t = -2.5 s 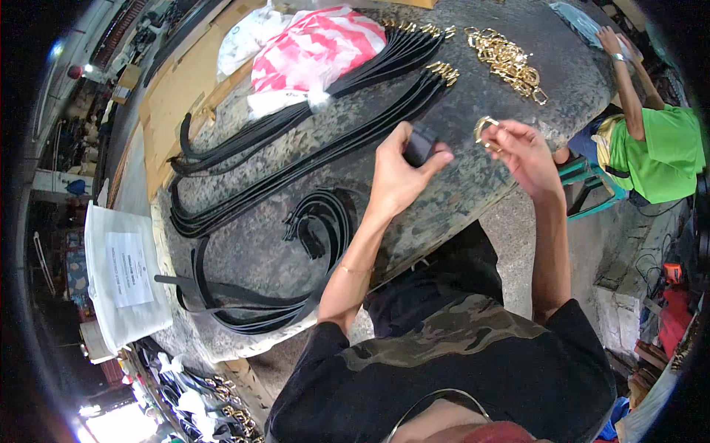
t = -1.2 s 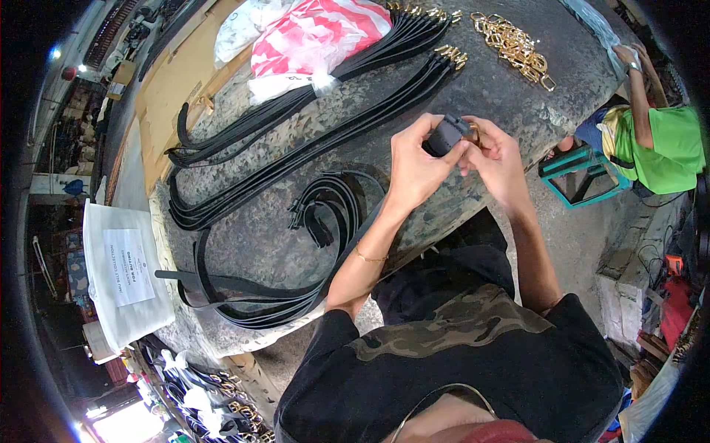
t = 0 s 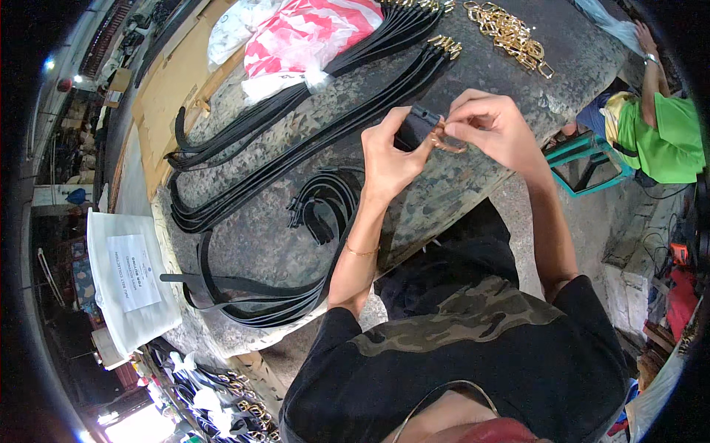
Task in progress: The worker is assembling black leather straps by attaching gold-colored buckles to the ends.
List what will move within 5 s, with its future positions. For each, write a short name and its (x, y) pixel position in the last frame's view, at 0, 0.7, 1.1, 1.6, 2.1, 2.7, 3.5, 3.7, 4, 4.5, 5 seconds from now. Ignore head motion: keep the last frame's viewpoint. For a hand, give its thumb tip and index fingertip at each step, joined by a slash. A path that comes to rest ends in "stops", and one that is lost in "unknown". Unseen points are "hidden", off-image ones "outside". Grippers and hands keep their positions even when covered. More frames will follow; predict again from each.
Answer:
gold buckle: (446, 138) (438, 129) (429, 137) (431, 139) (435, 136) (431, 127) (433, 138) (428, 139) (427, 123) (427, 133) (416, 127)
black leather strap: (341, 249) (324, 278) (321, 281) (331, 255) stops
left hand: (435, 131)/(422, 116) (447, 144)/(439, 122) (443, 154)/(432, 127) (448, 149)/(429, 113) (453, 146)/(428, 117) (450, 149)/(426, 106) (449, 158)/(430, 116) (452, 159)/(426, 117) (446, 140)/(419, 110) stops
right hand: (450, 131)/(449, 127) (451, 127)/(447, 119) (445, 134)/(444, 123) (444, 140)/(444, 124) (444, 119)/(443, 108) (448, 109)/(434, 114) (454, 112)/(462, 126) (444, 120)/(446, 128) (441, 114)/(440, 100) (438, 113)/(436, 109) (430, 121)/(428, 111)

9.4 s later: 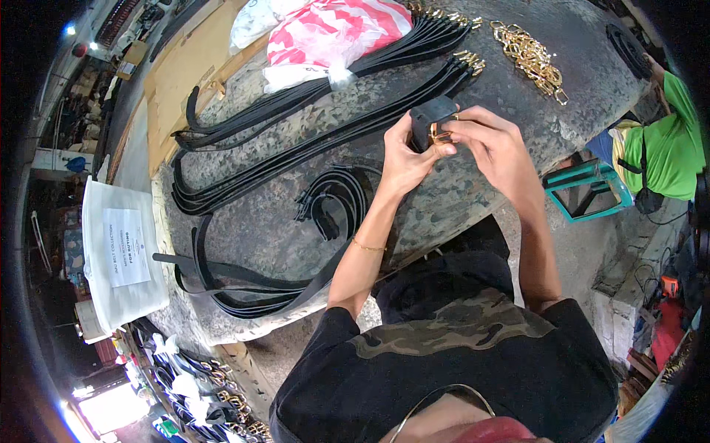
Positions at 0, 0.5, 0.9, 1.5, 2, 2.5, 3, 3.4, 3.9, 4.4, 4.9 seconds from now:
gold buckle: (440, 134) (441, 137) (443, 135) (438, 127) (504, 121) (488, 186) (487, 190) (491, 178) (493, 157) (478, 165) (469, 172)
black leather strap: (335, 261) (335, 260) (337, 257) (335, 263) (333, 262) (350, 243) (350, 243) (356, 238) (354, 240) stops
left hand: (459, 146)/(444, 112) (464, 152)/(444, 122) (466, 150)/(446, 120) (450, 146)/(439, 111) (438, 128)/(428, 102) (483, 188)/(489, 137) (485, 194)/(487, 144) (475, 164)/(463, 160) (454, 153)/(453, 160) (431, 138)/(457, 137) (458, 153)/(473, 123)
right hand: (460, 135)/(451, 123) (456, 133)/(451, 122) (456, 135)/(452, 128) (468, 129)/(460, 120) (516, 116)/(507, 107) (475, 167)/(469, 164) (474, 171)/(473, 171) (486, 165)/(474, 153) (495, 149)/(482, 139) (479, 155)/(466, 151) (466, 156)/(457, 135)

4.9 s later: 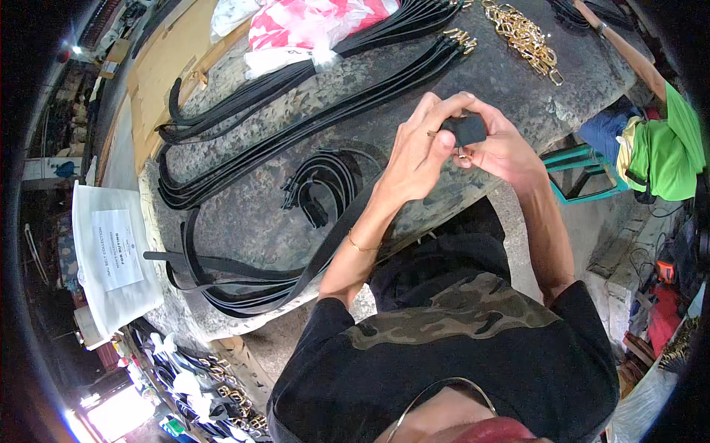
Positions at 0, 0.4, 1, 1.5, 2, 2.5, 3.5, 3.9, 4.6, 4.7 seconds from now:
gold buckle: (463, 153) (452, 149) (456, 158) (455, 144) (443, 140) (458, 138) (473, 131) (469, 130) (479, 143) (478, 141)
black leather strap: (338, 233) (341, 226) (354, 224) (351, 227) (347, 236) (346, 221) (331, 236) (325, 255) (385, 195) (383, 199)
left hand: (451, 133)/(466, 101) (423, 121)/(457, 102) (433, 129)/(454, 116) (418, 109)/(440, 120) (404, 109)/(424, 114) (438, 134)/(428, 146) (464, 146)/(450, 138) (457, 146)/(446, 157) (442, 160)/(450, 165) (439, 161)/(440, 156)
right hand: (459, 136)/(449, 113) (471, 137)/(458, 108) (476, 136)/(479, 126) (465, 138)/(466, 123) (456, 118)/(455, 113) (478, 122)/(463, 118) (474, 113)/(465, 109) (472, 126)/(467, 112) (468, 139)/(467, 135) (467, 140)/(469, 136)

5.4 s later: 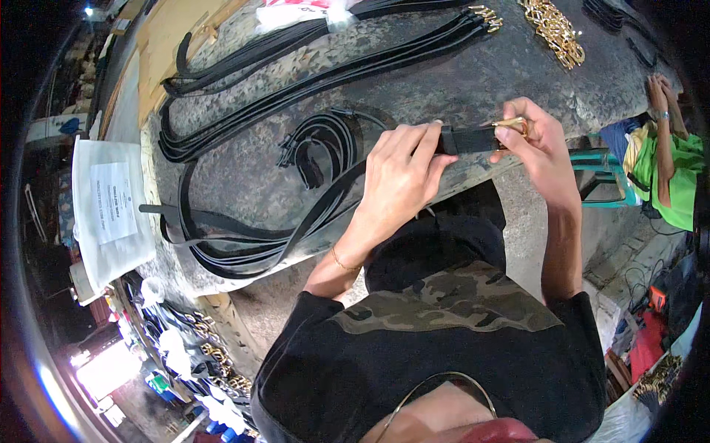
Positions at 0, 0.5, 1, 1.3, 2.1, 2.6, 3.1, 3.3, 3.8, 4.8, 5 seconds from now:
gold buckle: (510, 132) (516, 142) (515, 144) (521, 148) (508, 149) (499, 159) (504, 160) (498, 154) (490, 116) (484, 124) (497, 130)
black leather strap: (333, 196) (333, 198) (334, 195) (355, 206) (355, 201) (353, 202) (356, 215) (359, 213) (381, 212) (379, 220) (384, 214)
left hand: (448, 160)/(437, 127) (446, 156)/(446, 124) (454, 155)/(456, 127) (460, 147)/(468, 141) (446, 157)/(447, 150) (449, 172)/(453, 144) (454, 182)/(453, 156) (459, 172)/(457, 149) (465, 134)/(478, 152) (459, 128)/(473, 173) (469, 132)/(480, 171)
right hand: (498, 131)/(499, 126) (508, 143)/(513, 136) (490, 148)/(491, 128) (493, 147)/(497, 132) (482, 139)/(486, 131) (477, 152)/(479, 148) (491, 160)/(480, 153) (484, 154)/(474, 147) (473, 130)/(472, 119) (471, 134)/(466, 133) (485, 152)/(469, 127)

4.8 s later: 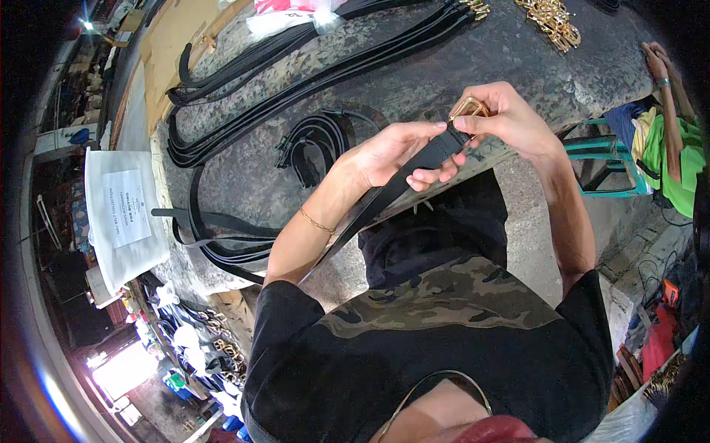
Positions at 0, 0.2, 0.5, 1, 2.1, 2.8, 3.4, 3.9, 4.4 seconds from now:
gold buckle: (469, 112) (480, 117) (494, 89) (509, 20) (535, 35) (511, 30) (493, 28) (489, 25) (482, 23)
black leather strap: (366, 214) (369, 207) (409, 184) (273, 142) (308, 113) (375, 99) (366, 78) (375, 75) (368, 76)
left hand: (441, 118)/(461, 163) (452, 121)/(469, 160) (396, 214)/(398, 199) (186, 240)/(171, 242) (197, 185)/(198, 167) (216, 112)/(206, 101) (489, 33)/(479, 27) (480, 36)/(470, 31) (476, 29)/(468, 13)
right hand: (455, 123)/(452, 122) (468, 140)/(452, 115) (489, 118)/(476, 92) (497, 34)/(493, 23) (529, 39)/(527, 30) (505, 36)/(503, 25) (492, 31)/(486, 21) (489, 28)/(484, 19) (487, 28)/(481, 19)

